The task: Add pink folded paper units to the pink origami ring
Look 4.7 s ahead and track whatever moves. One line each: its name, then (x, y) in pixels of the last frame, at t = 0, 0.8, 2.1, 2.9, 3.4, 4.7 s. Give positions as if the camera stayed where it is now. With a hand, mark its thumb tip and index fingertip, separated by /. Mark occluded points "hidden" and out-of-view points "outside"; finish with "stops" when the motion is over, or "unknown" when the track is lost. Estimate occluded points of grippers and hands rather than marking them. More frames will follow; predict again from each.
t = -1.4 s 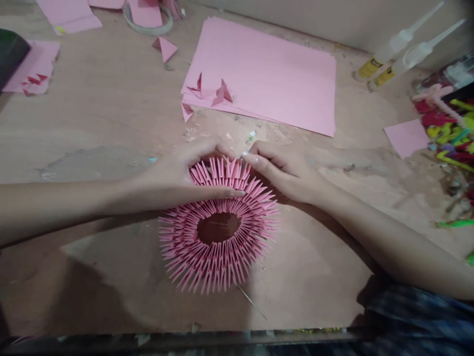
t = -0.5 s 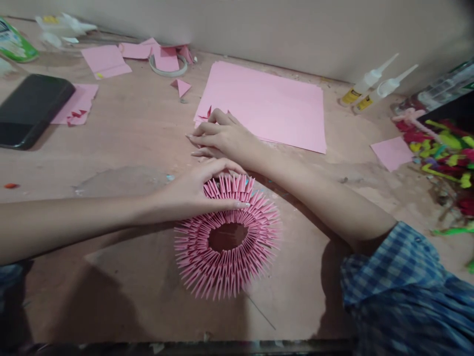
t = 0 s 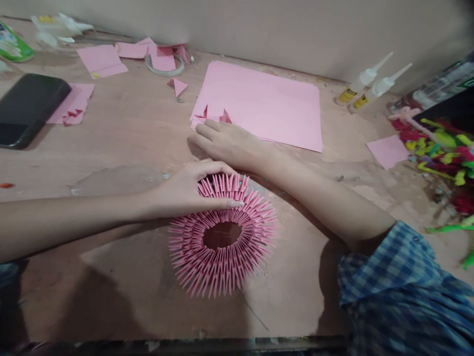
folded pink paper unit: hidden (200, 134) (251, 174) (252, 158) (254, 154) (247, 167)
left hand: (245, 201)/(237, 183) (249, 201)/(236, 182) (242, 200)/(237, 184) (242, 201)/(243, 181) (243, 195)/(241, 174) (242, 194)/(240, 173)
right hand: (201, 138)/(194, 148) (188, 129)/(205, 134) (246, 178)/(243, 177) (241, 163)/(239, 160) (240, 156)/(244, 151) (241, 162)/(254, 163)

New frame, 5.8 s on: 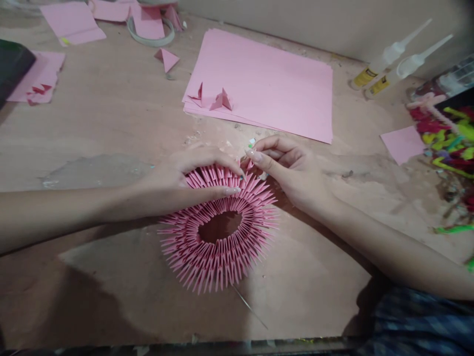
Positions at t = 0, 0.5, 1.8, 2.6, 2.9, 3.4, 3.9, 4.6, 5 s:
left hand: (238, 190)/(241, 176) (235, 184)/(236, 160) (235, 183)/(238, 173) (235, 186)/(239, 172) (238, 189)/(240, 173) (235, 187)/(238, 174) (237, 188)/(242, 177) stops

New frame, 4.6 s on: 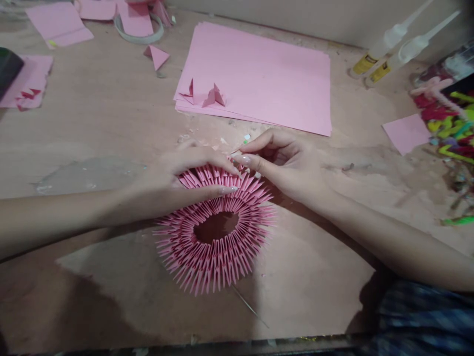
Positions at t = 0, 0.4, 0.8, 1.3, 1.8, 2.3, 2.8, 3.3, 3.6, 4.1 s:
left hand: (234, 182)/(236, 176) (238, 184)/(238, 177) (231, 182)/(233, 166) (234, 180)/(234, 169) (235, 188)/(226, 183) (232, 187)/(227, 180) (232, 185)/(228, 178) (230, 182)/(231, 162) (231, 184)/(231, 157) (229, 184)/(233, 160)
right hand: (222, 161)/(241, 156) (222, 162)/(244, 156) (222, 158)/(243, 155) (224, 158)/(245, 155) (217, 163)/(241, 157) (223, 163)/(247, 154) (221, 175)/(239, 156) (220, 175)/(237, 155) (238, 117)/(243, 111) (211, 101)/(205, 98)

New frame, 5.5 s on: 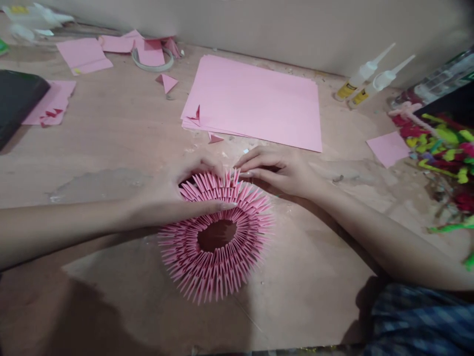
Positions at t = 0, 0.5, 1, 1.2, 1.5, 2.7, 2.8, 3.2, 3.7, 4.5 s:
folded pink paper unit: (238, 175) (246, 158) (246, 166) stops
left hand: (231, 200)/(225, 178) (227, 183)/(229, 177) (230, 190)/(231, 187) unknown
right hand: (237, 178)/(235, 180) (238, 148)/(241, 153) (236, 153)/(241, 156) (232, 156)/(240, 160) (231, 158)/(240, 159) (233, 159)/(242, 161) (233, 159)/(242, 161) (233, 154)/(240, 158) (230, 157)/(235, 159) (228, 157)/(235, 162)

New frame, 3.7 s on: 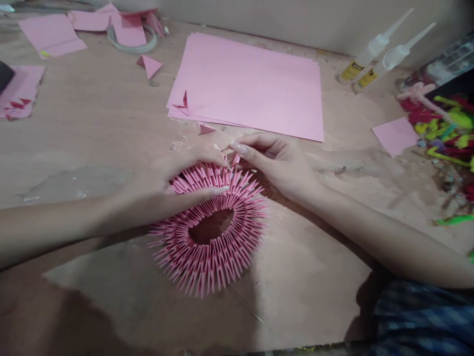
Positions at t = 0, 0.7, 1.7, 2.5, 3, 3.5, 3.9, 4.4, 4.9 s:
right hand: (219, 149)/(227, 152) (216, 149)/(227, 155) (210, 147)/(218, 152) (210, 143)/(214, 155) (210, 159)/(213, 152) (211, 150)/(225, 139) (219, 144)/(237, 141) stops

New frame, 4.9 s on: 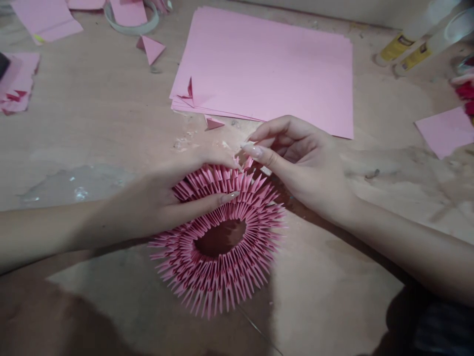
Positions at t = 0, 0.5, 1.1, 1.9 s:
left hand: (235, 195)/(244, 166) (235, 197)/(242, 172) (236, 194)/(253, 176) (239, 200)/(254, 177)

